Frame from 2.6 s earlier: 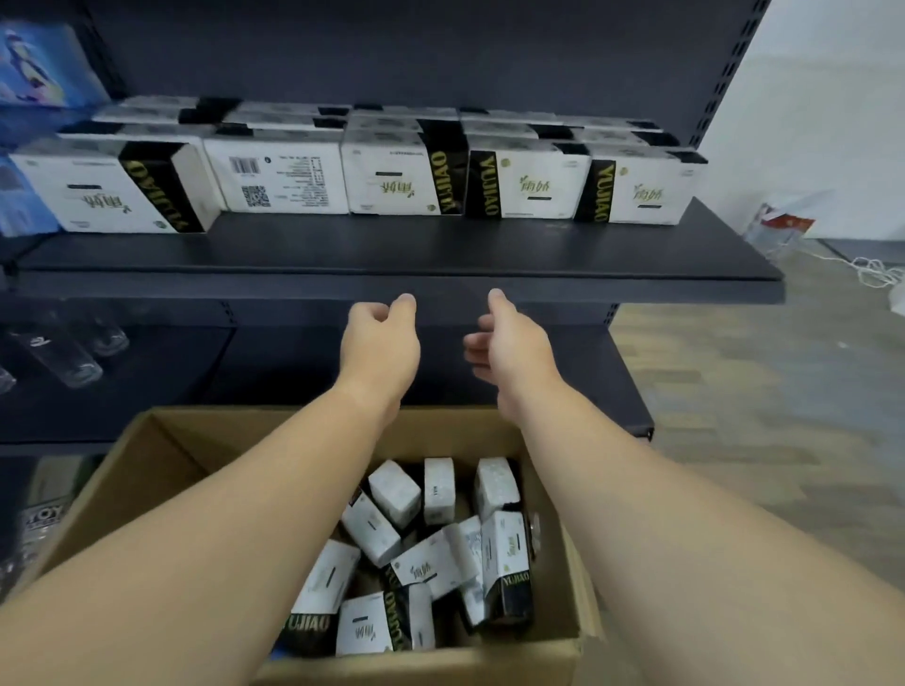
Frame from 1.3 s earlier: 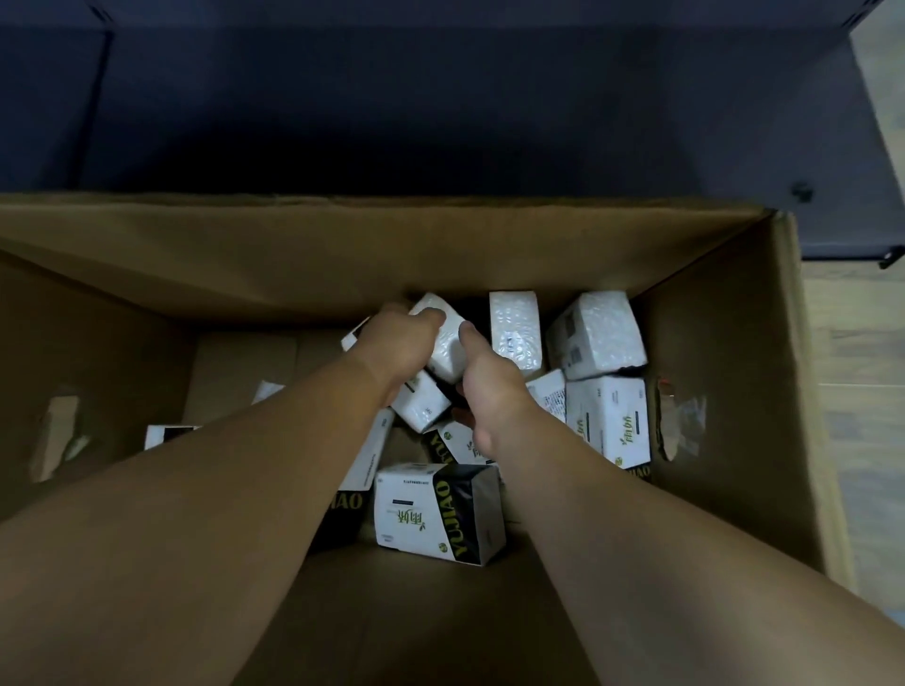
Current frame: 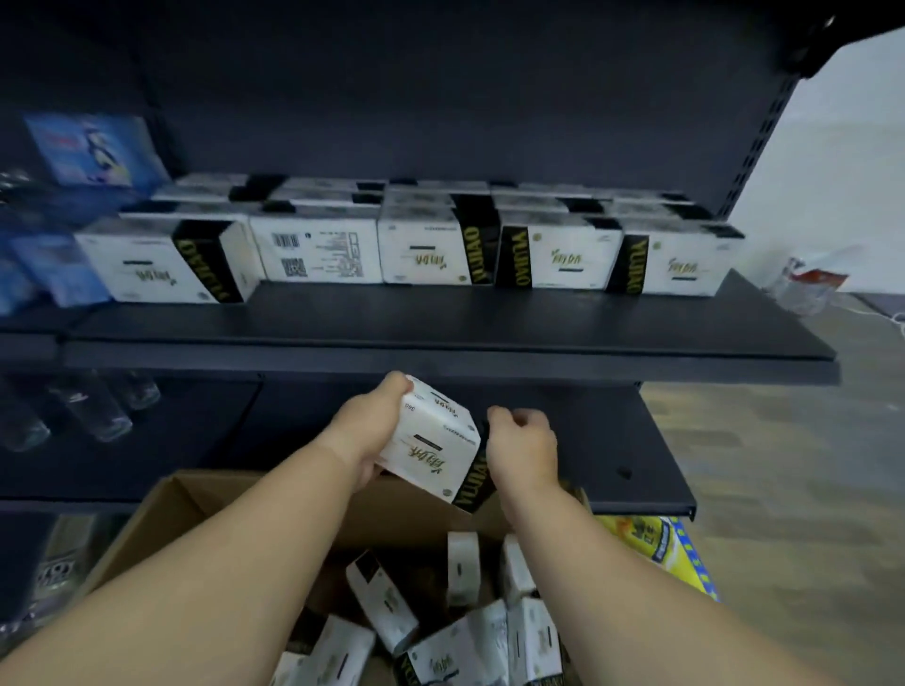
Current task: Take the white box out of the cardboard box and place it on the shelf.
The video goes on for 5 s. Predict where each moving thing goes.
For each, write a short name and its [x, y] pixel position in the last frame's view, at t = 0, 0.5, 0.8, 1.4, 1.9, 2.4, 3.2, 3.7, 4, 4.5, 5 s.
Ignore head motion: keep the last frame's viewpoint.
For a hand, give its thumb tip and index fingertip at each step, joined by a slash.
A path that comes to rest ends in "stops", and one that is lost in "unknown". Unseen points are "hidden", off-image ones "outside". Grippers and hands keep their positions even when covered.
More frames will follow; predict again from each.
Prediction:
white and black YUJIAO box: [437, 444] [417, 380] [385, 345] [296, 268] [282, 255] [296, 261] stops
left hand: [413, 388]/[421, 416] [359, 308]/[387, 351] [316, 267]/[351, 309] [245, 210]/[267, 260] [253, 239]/[258, 261] [256, 240]/[238, 253] [236, 268]/[250, 281] [335, 357]/[338, 373] [337, 401]/[338, 415] [365, 520]/[360, 544] [377, 608]/[375, 645]
right hand: [488, 402]/[500, 407] [499, 336]/[505, 341] [466, 301]/[473, 299] [374, 250]/[382, 245] [351, 244]/[347, 237] [348, 237]/[360, 238] [365, 258]/[387, 270] [463, 341]/[456, 356] [457, 398]/[449, 420] [435, 533]/[444, 556] [407, 650]/[429, 672]

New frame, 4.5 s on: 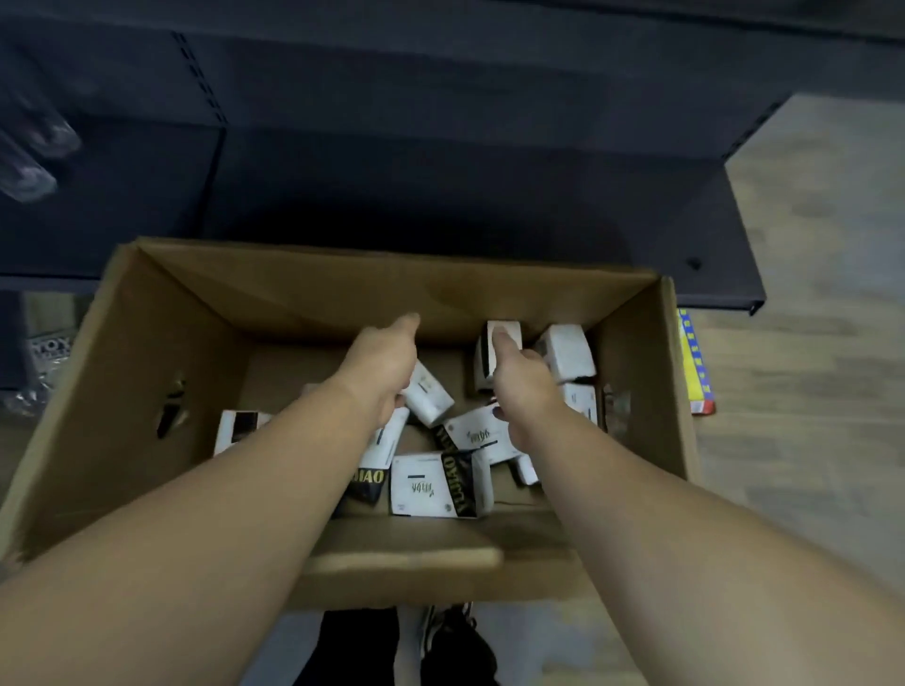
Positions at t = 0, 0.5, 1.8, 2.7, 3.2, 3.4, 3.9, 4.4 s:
white and black YUJIAO box: [437, 484] [435, 477] [468, 398] [746, 7] outside outside outside outside
left hand: [413, 309]/[402, 334] [422, 395]/[420, 425] [427, 346]/[438, 378] outside outside outside outside outside
right hand: [501, 325]/[501, 349] [454, 429]/[472, 444] [503, 375]/[509, 381] outside outside outside outside outside

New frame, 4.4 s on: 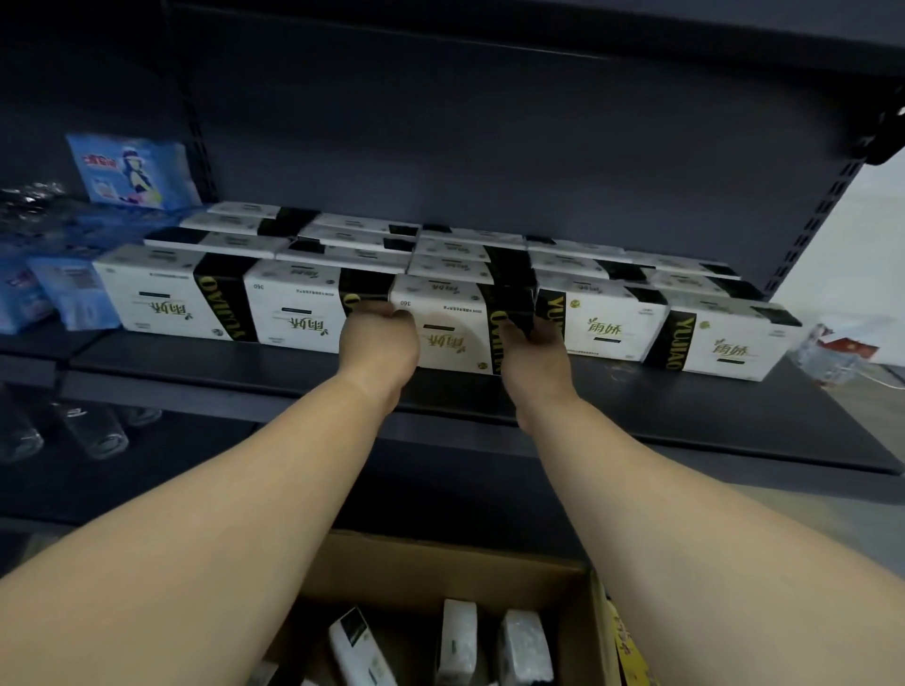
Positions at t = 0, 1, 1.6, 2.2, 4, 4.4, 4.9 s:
left hand: [399, 315]/[409, 309] [324, 307]/[335, 335] [387, 368]/[396, 410] [361, 397]/[370, 439] outside outside outside
right hand: [503, 324]/[505, 318] [445, 324]/[477, 338] [509, 377]/[509, 384] [449, 411]/[444, 418] [203, 670]/outside [241, 680]/outside [227, 681]/outside

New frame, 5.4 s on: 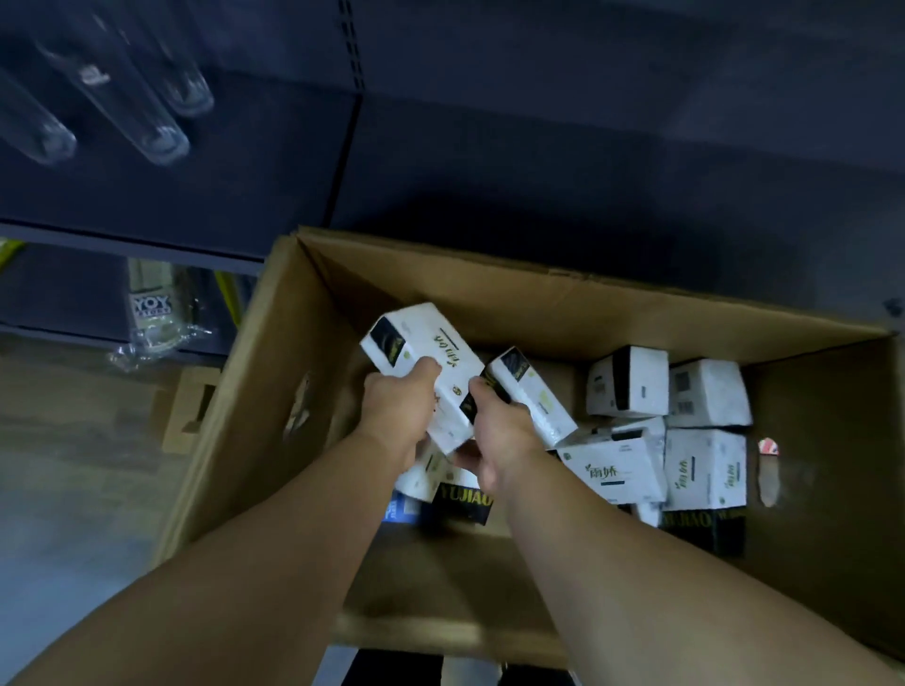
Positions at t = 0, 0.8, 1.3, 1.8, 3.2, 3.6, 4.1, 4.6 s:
white and black YUJIAO box: [427, 371] [735, 321] outside outside outside outside outside outside
left hand: [435, 365]/[418, 373] [764, 311]/[769, 322] unknown
right hand: [469, 380]/[472, 399] outside unknown

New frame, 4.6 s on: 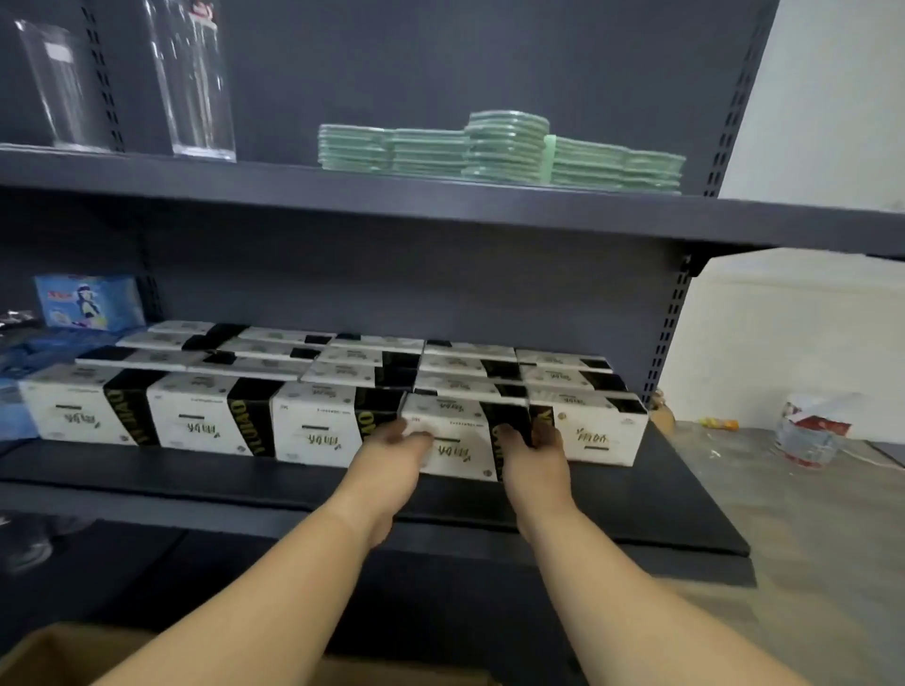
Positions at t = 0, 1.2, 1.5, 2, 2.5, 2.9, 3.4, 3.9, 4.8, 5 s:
white and black YUJIAO box: outside outside outside outside outside outside outside [267, 639] [475, 584] [518, 546]
left hand: [430, 435]/[418, 420] outside outside outside outside outside [208, 644]/outside [204, 583]/[223, 600] [369, 495]/[396, 522] [423, 460]/[438, 489]
right hand: [502, 424]/[526, 413] outside outside outside outside outside outside [318, 629]/[330, 615] [563, 561]/[540, 536] [596, 529]/[579, 503]

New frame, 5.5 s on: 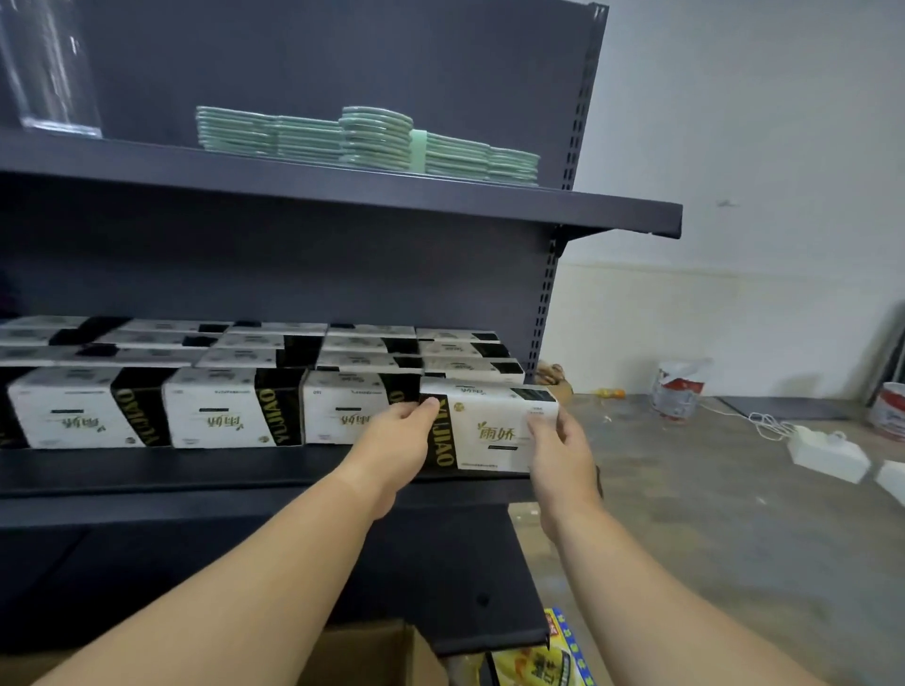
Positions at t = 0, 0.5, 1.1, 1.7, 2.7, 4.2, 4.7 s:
white and black YUJIAO box: [485, 427] [504, 405] [492, 403] [490, 405] [441, 421] hidden hidden
left hand: [431, 395]/[425, 403] [452, 390]/[454, 407] [445, 390]/[435, 397] [441, 388]/[436, 399] [212, 521]/[217, 526] outside outside
right hand: [531, 415]/[524, 403] [529, 394]/[529, 387] [510, 403]/[517, 395] [512, 399]/[516, 396] [328, 519]/[365, 508] outside outside

